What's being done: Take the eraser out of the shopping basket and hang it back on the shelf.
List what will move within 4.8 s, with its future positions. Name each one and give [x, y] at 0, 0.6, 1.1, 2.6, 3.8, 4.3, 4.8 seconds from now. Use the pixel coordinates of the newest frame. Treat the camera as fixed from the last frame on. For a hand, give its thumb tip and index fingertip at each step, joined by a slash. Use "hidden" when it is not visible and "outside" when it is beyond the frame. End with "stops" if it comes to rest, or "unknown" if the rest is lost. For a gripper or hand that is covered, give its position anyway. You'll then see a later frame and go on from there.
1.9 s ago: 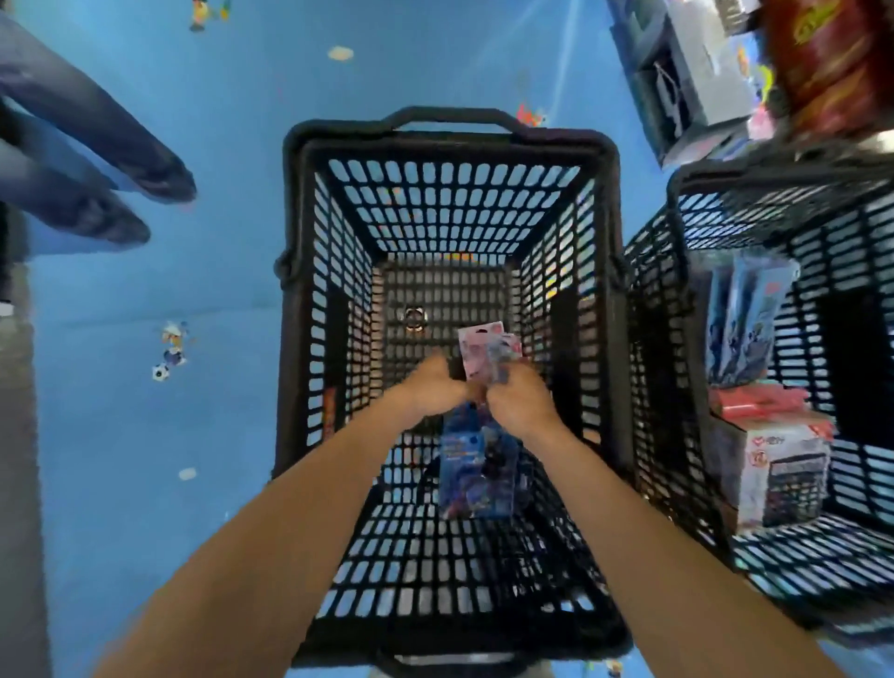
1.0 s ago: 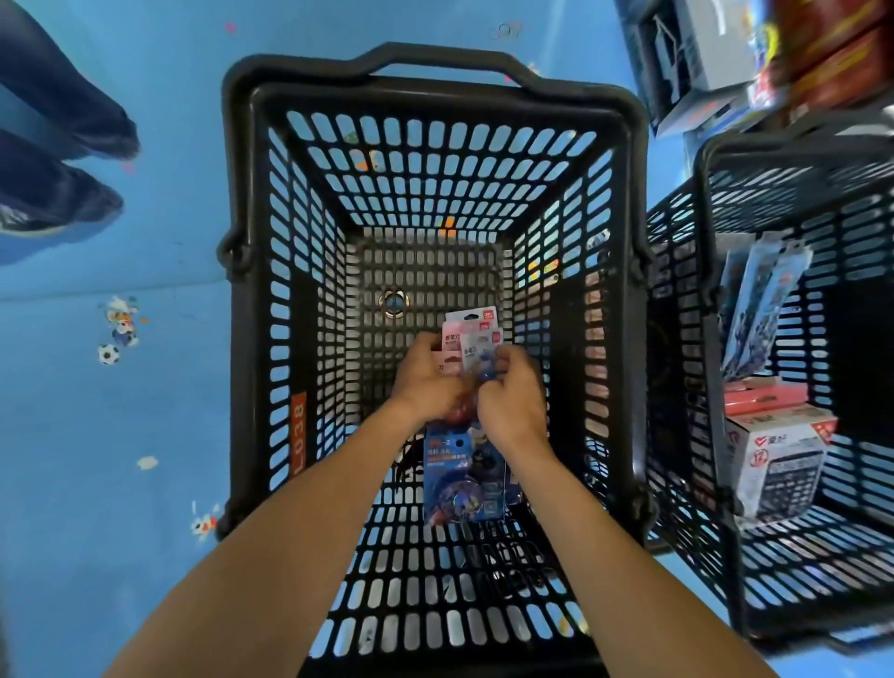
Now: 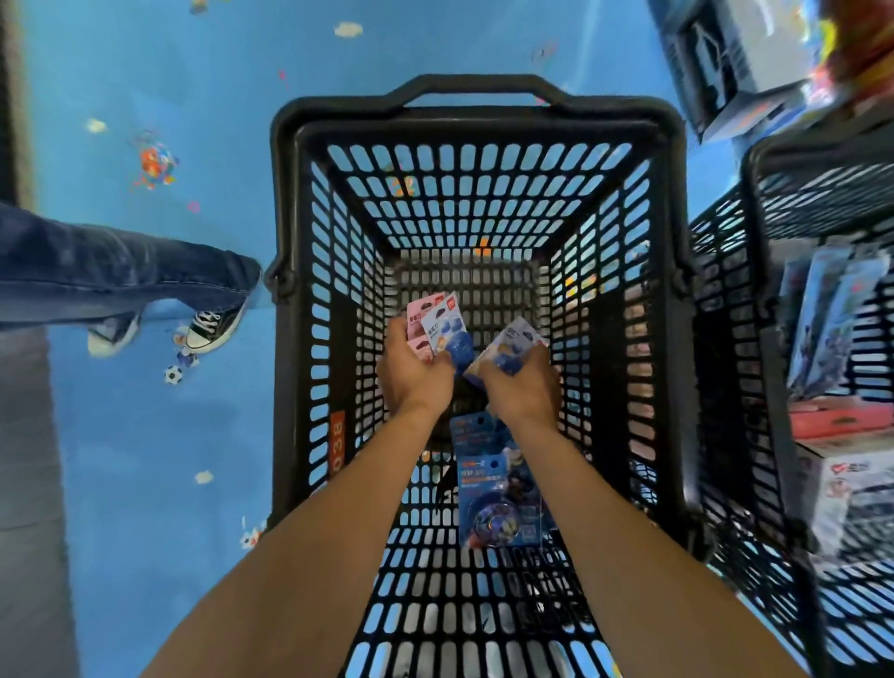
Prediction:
blue eraser pack: [506, 354] [528, 425] outside hidden hidden hidden hidden
pink eraser pack: [423, 319] [464, 429] outside hidden hidden hidden hidden
pink eraser pack: [420, 350] [458, 484] outside hidden hidden hidden hidden
left hand: [443, 351]/[421, 326] [503, 464]/[478, 394] outside unknown
right hand: [484, 365]/[513, 354] [501, 460]/[549, 438] outside unknown

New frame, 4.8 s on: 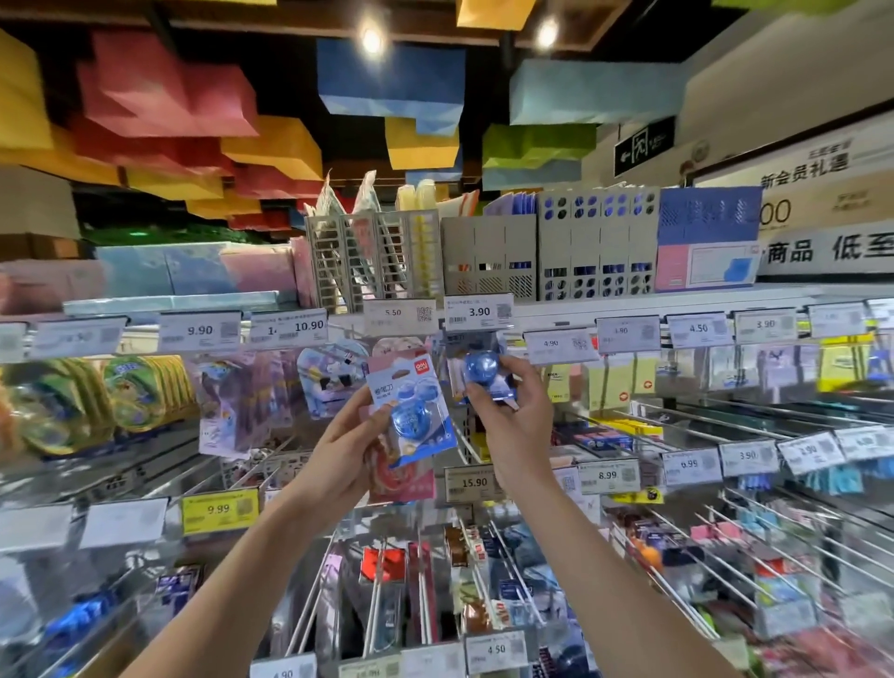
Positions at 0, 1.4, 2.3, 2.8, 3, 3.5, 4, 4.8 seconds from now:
blue eraser pack: [479, 366] hidden hidden hidden [452, 358] hidden hidden hidden
blue eraser pack: [412, 411] [475, 356] [477, 363] [481, 365] [502, 377] [551, 394] [491, 352] [466, 340]
pink eraser pack: [395, 366] [417, 396] [410, 393] [415, 395] [432, 406] [489, 392] [471, 396] [469, 383]
pink eraser pack: [401, 468] [410, 456] [400, 456] [393, 459] [377, 469] [412, 428] [395, 420] [399, 417]
3.90 price tag: [479, 312] [479, 312] [479, 312] [479, 312] [479, 312] [479, 312] [483, 285] [483, 291]
left hand: [392, 418]/[396, 392] [412, 407]/[415, 400] [400, 405]/[400, 397] [402, 408]/[406, 402] [398, 422]/[402, 421] [458, 390]/[463, 331] [449, 392]/[455, 293] [445, 382]/[450, 296]
right hand: [470, 383]/[493, 360] [473, 374]/[473, 370] [476, 356]/[478, 378] [483, 360]/[491, 366] [510, 392]/[511, 406] [555, 405]/[550, 408] [496, 387]/[490, 394] [494, 397]/[491, 421]

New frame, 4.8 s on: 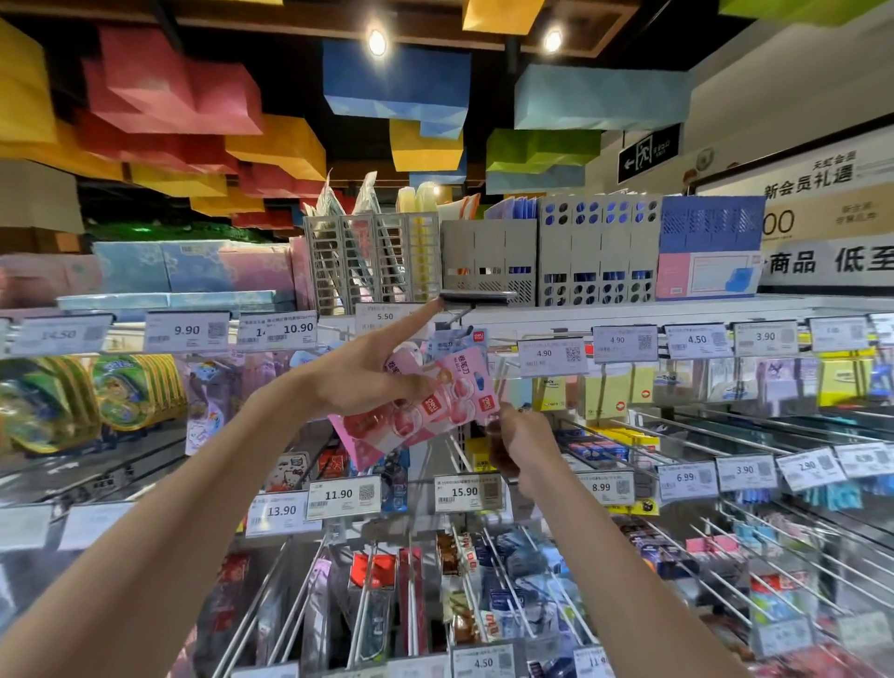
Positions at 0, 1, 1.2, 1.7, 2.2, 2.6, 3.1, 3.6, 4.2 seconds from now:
pink eraser pack: [461, 390] [470, 362] [467, 367] [464, 354] hidden hidden hidden hidden hidden
pink eraser pack: [388, 424] [392, 415] [392, 416] [418, 407] [468, 373] [468, 366] stops
3.90 price tag: [478, 296] [477, 296] [478, 295] [476, 287] [475, 283] [475, 284] [474, 317] stops
left hand: [435, 388]/[444, 300] [427, 388]/[440, 297] [429, 384]/[440, 296] [428, 360]/[443, 292] [445, 354]/[444, 285] [454, 377]/[446, 283] [423, 413]/[443, 379] [405, 481]/[425, 476] outside
right hand: [488, 404]/[484, 428] [494, 373]/[478, 386] [495, 377]/[484, 399] [465, 381]/[449, 430] [473, 407]/[468, 401] [473, 375]/[469, 391] [481, 417]/[483, 426] [462, 494]/[469, 494] [424, 672]/[424, 651]

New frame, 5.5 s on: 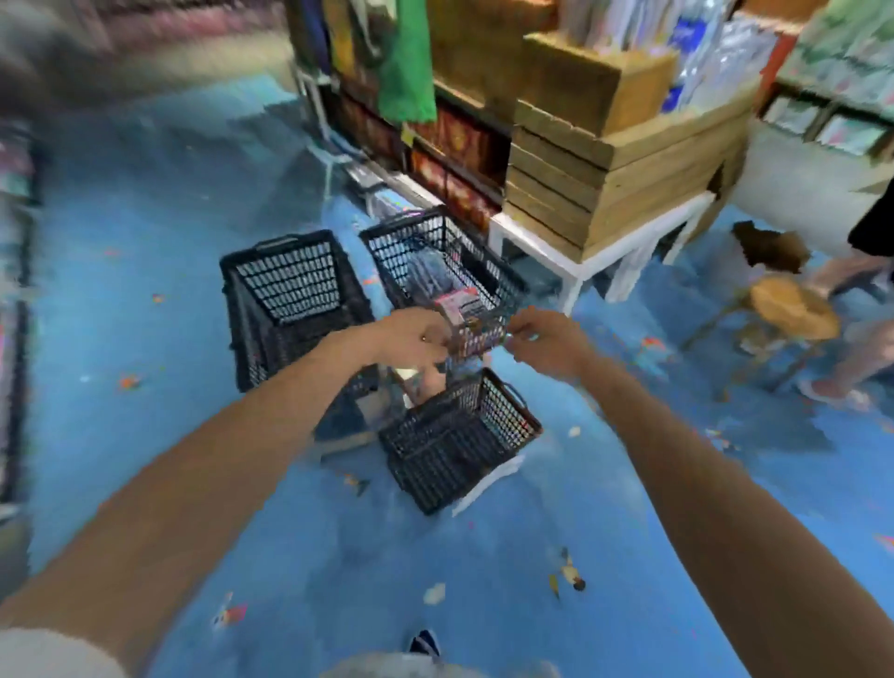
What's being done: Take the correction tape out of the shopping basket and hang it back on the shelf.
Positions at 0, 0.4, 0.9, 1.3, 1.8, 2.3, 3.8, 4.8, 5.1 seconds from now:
left hand: [441, 352]/[433, 348] [311, 295]/[307, 285] [315, 331]/[304, 348] [323, 365]/[322, 366] [329, 368]/[331, 369] [324, 365]/[331, 367] [318, 370]/[331, 369] [310, 370]/[327, 373] [306, 357]/[319, 353]
right hand: [511, 348]/[512, 349] [354, 267]/[358, 265] [326, 307]/[335, 309] [333, 357]/[348, 349] [333, 367]/[349, 356] [330, 368]/[335, 365] [321, 364]/[321, 353] [310, 368]/[317, 361] [306, 354]/[314, 345]

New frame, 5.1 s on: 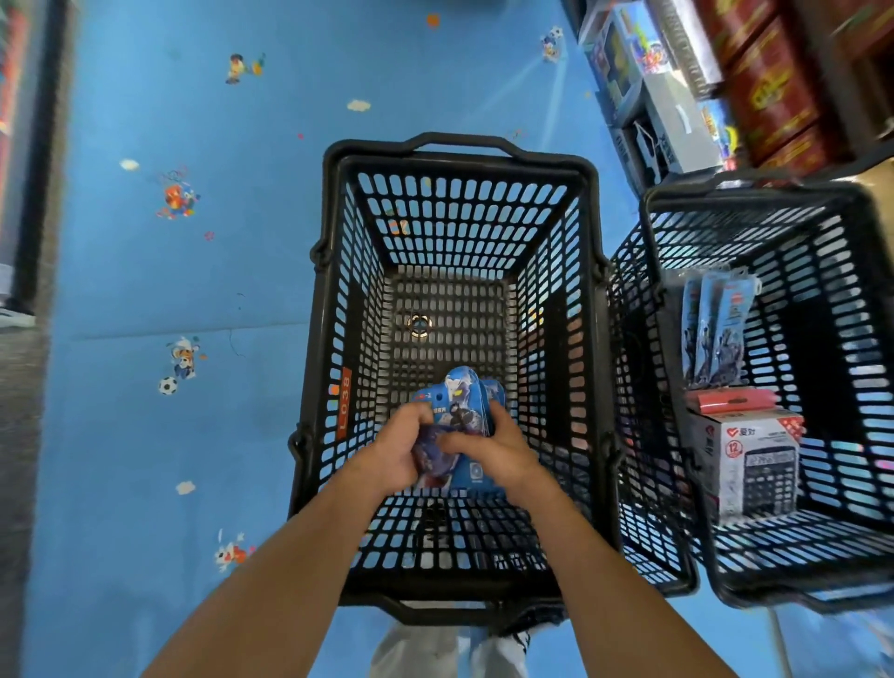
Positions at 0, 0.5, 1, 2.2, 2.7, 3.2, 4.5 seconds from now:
stack of blue correction tape packs: [457, 429] [505, 445] outside hidden hidden hidden hidden
left hand: [433, 431]/[457, 424] [498, 412]/[510, 424] outside unknown
right hand: [439, 451]/[455, 411] [497, 471]/[525, 401] outside unknown

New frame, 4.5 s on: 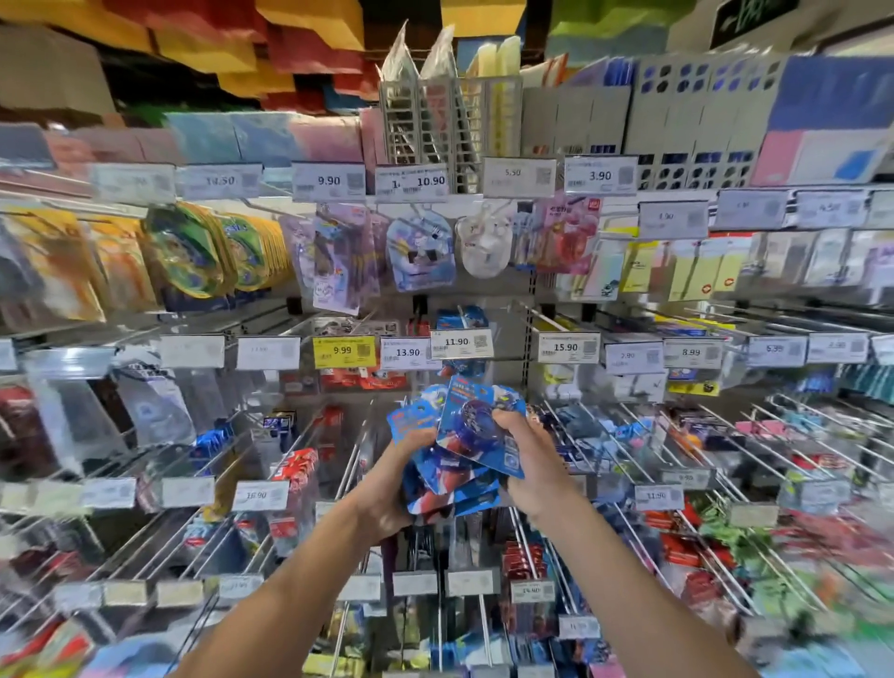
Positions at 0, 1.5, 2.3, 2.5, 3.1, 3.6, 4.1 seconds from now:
stack of blue correction tape packs: [440, 468] [380, 454] [371, 367] [402, 352] [426, 332] [435, 345] [443, 336]
blue correction tape pack: [482, 425] [470, 400] [503, 413] [499, 414] [489, 388] [489, 367] hidden
blue correction tape pack: hidden [380, 451] [360, 363] [394, 349] [418, 329] [429, 351] [439, 356]
left hand: [443, 434]/[457, 452] [370, 461]/[369, 460] [355, 356]/[399, 363] [366, 386]/[403, 364] [396, 352]/[428, 333] [416, 364]/[431, 332] [426, 377]/[426, 326]
right hand: [490, 434]/[504, 402] [473, 402]/[477, 392] [507, 420]/[514, 409] [504, 417]/[513, 411] [484, 393]/[493, 385] [483, 397]/[490, 401] [433, 377]/[465, 353]

